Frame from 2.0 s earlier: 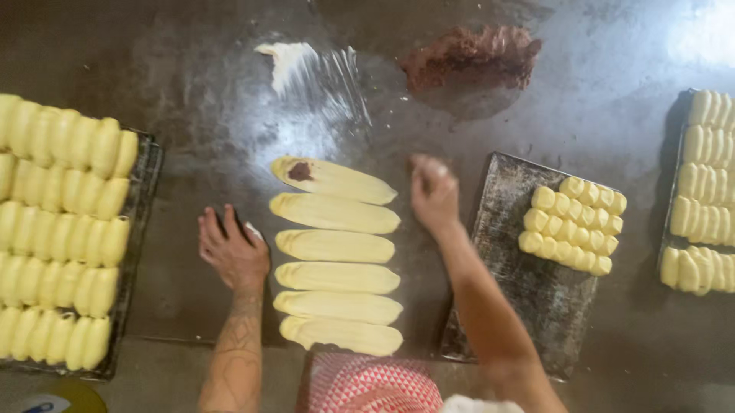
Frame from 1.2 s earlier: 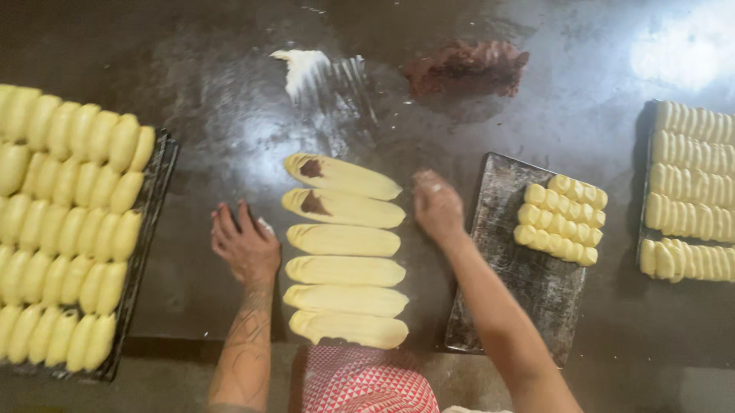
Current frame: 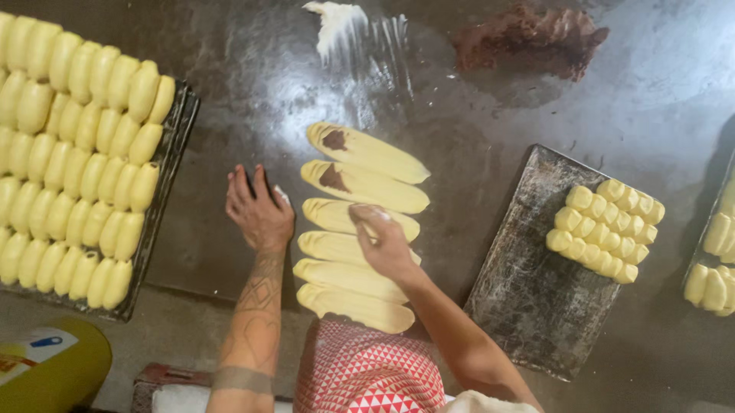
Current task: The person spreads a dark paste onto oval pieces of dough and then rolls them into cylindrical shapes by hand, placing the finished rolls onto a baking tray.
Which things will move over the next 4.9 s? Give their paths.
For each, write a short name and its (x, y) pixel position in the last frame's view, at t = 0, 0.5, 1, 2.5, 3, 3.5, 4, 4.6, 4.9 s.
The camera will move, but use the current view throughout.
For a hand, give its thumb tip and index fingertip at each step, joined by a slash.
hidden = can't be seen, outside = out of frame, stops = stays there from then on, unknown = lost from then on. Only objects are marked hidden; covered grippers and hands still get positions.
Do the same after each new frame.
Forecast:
left hand: (277, 189)/(258, 168) (277, 186)/(258, 164) (275, 189)/(258, 168) (274, 187)/(255, 165) (271, 185)/(253, 164) (272, 186)/(253, 163) (267, 214)/(258, 189) (265, 223)/(255, 197) (263, 225)/(254, 201)
right hand: (361, 225)/(353, 208) (401, 223)/(398, 207) (518, 71)/(534, 40) (404, 235)/(400, 221) (518, 60)/(533, 32) (497, 113)/(495, 102) (335, 293)/(325, 269) (418, 238)/(416, 223) (484, 95)/(492, 69)

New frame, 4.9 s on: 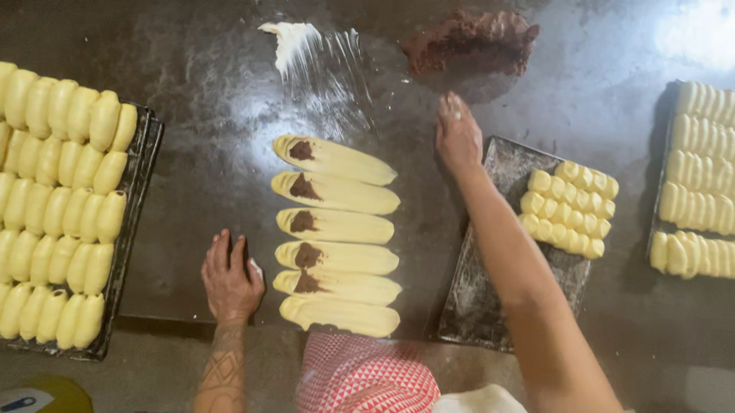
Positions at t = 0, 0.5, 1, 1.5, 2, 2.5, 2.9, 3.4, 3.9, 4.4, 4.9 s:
oval dough piece: (340, 315) (340, 315) (340, 315) (340, 315) (339, 315) (341, 311) (363, 310) (375, 310) (382, 315) (390, 318) (310, 322)
left hand: (250, 261)/(240, 238) (252, 271)/(242, 246) (251, 260)/(239, 236) (252, 259)/(240, 236) (263, 274)/(245, 252) (321, 294)/(273, 280) (360, 305)/(322, 295) (371, 292)/(340, 284) (385, 301)/(358, 287) (405, 313)/(378, 297) (317, 315)/(306, 294)
right hand: (440, 121)/(444, 99) (440, 85)/(436, 75) (374, 283)/(359, 268) (341, 349)/(334, 321) (334, 330)/(307, 304) (412, 372)/(407, 348) (472, 384)/(471, 358) (511, 385)/(511, 361) (517, 381)/(517, 358) (504, 368)/(504, 346) (448, 335)/(448, 312)

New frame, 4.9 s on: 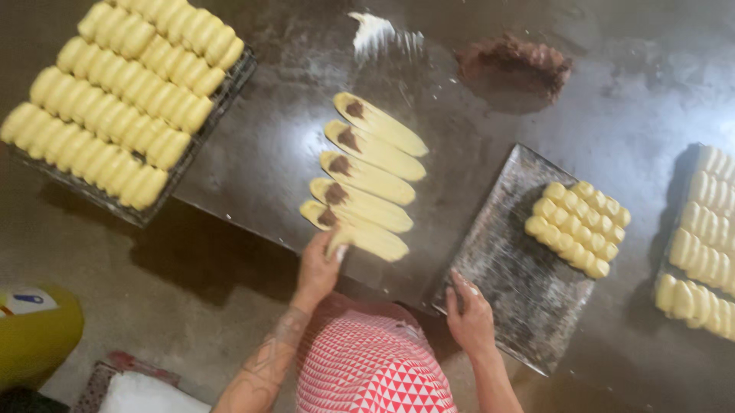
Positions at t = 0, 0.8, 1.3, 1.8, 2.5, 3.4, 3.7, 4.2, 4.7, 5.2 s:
oval dough piece: (338, 241) (179, 62) stops
oval dough piece: (363, 234) (363, 234) (363, 234) (377, 242) (396, 247) (428, 260) (344, 203) (190, 82) (193, 76) (193, 76)
oval dough piece: (362, 205) (362, 205) (362, 205) (362, 205) (362, 205) (362, 205) (362, 205) (362, 205) (362, 205) (390, 223)
left hand: (342, 245)/(337, 227) (183, 83)/(171, 73) (291, 179)/(270, 155) (351, 223)/(317, 201) (386, 232)/(358, 209) (426, 275)/(420, 243) (347, 216)/(342, 198) (203, 94)/(162, 58) (275, 144)/(249, 114) (373, 215)/(344, 187)
right hand: (449, 291)/(453, 271) (405, 250)/(413, 236) (413, 253)/(419, 236) (491, 297)/(493, 279) (520, 313)/(524, 294) (491, 290)/(493, 273) (445, 260)/(450, 243) (413, 243)/(420, 230) (420, 250)/(428, 237) (481, 281)/(485, 263)

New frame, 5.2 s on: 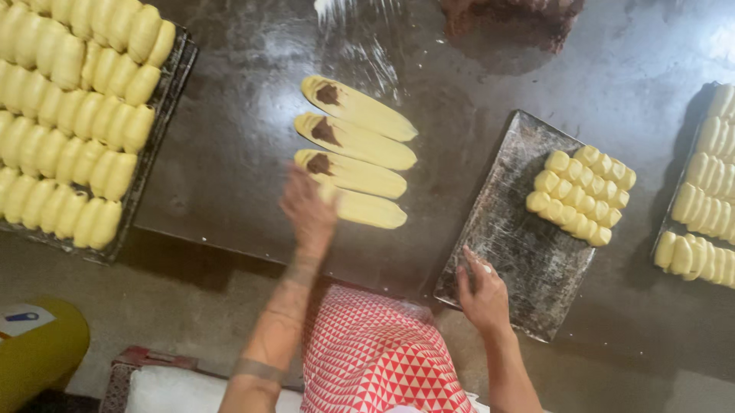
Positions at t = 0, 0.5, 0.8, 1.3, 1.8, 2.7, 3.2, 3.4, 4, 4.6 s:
oval dough piece: (361, 208) (380, 208) (392, 209) (415, 210) (251, 155) (95, 50) stops
oval dough piece: (351, 173) (351, 173) (351, 173) (351, 173) (351, 173) (351, 173) (360, 170) (390, 175) (395, 174) (397, 167)
left hand: (342, 195)/(304, 168) (382, 202)/(347, 177) (392, 204)/(365, 181) (429, 229)/(406, 198) (256, 168)/(244, 149) (312, 156)/(272, 127) (329, 153)/(289, 133) (387, 180)/(361, 150) (398, 171)/(367, 141) (411, 173)/(381, 146)
right hand: (461, 268)/(466, 247) (495, 281)/(499, 262) (499, 283)/(503, 264) (494, 278)/(499, 258) (451, 254)/(455, 234) (427, 239)/(433, 222) (493, 266)/(498, 249) (496, 268)/(501, 250) (510, 281)/(514, 262) (509, 280)/(513, 262)

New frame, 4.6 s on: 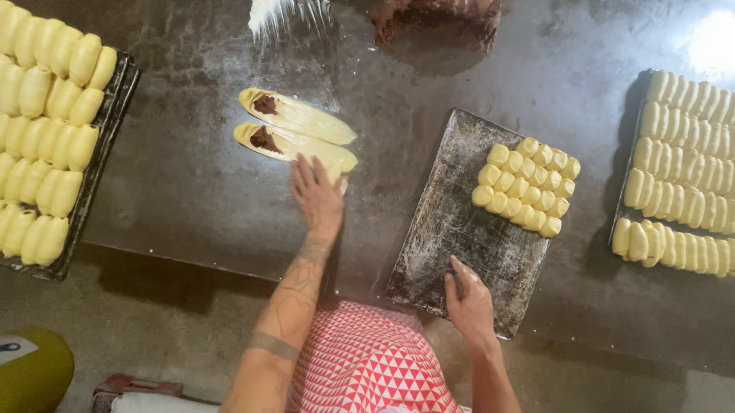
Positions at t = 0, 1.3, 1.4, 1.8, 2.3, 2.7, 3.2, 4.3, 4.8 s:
oval dough piece: (334, 173) (91, 87) (90, 89) (74, 93) stops
oval dough piece: (295, 147) (295, 147) (295, 147) (295, 147) (309, 144) (330, 147) (344, 150) (86, 104) (88, 94)
left hand: (349, 179)/(317, 155) (104, 94)/(59, 64) (105, 95)/(59, 67) (264, 128)/(229, 105) (275, 122)/(238, 102) (317, 129)/(276, 109) (341, 136)/(307, 116) (107, 119)/(82, 99) (150, 98)/(98, 69)
right hand: (448, 276)/(452, 258) (332, 238)/(341, 222) (336, 242)/(345, 226) (361, 249)/(370, 233) (446, 267)/(453, 250) (466, 271)/(472, 255) (471, 274)/(478, 257) (343, 232)/(348, 214) (337, 234)/(346, 218)

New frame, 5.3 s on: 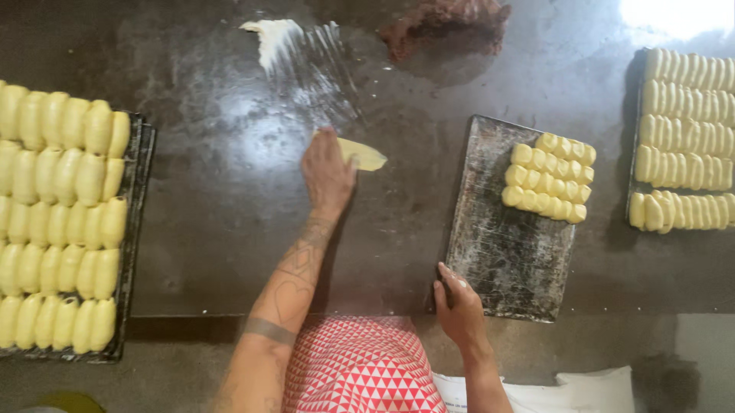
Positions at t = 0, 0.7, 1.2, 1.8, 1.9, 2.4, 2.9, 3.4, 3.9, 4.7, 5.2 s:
oval dough piece: (353, 153) (373, 156) (364, 141) (397, 174) (371, 194) outside outside stops
small dough ball: (512, 196) (512, 196) (512, 196) (512, 196) (512, 196) (512, 196) (512, 196) (512, 196) (500, 205) (219, 173) (211, 161)
left hand: (344, 153)/(311, 126) (462, 193)/(430, 158) (384, 141)/(338, 124) (395, 183)/(383, 161) (369, 202)/(355, 180) outside outside (390, 237)/(403, 223) (499, 216)/(512, 207) (223, 172)/(214, 159) (218, 170)/(209, 146)
right hand: (439, 284)/(443, 265) (510, 280)/(513, 260) (521, 281)/(523, 263) (495, 274)/(498, 256) (477, 272)/(478, 253) (332, 266)/(333, 246) (350, 283)/(355, 263) (438, 275)/(472, 259) (423, 302)/(454, 280) (257, 131)/(286, 88) (249, 123)/(281, 97)

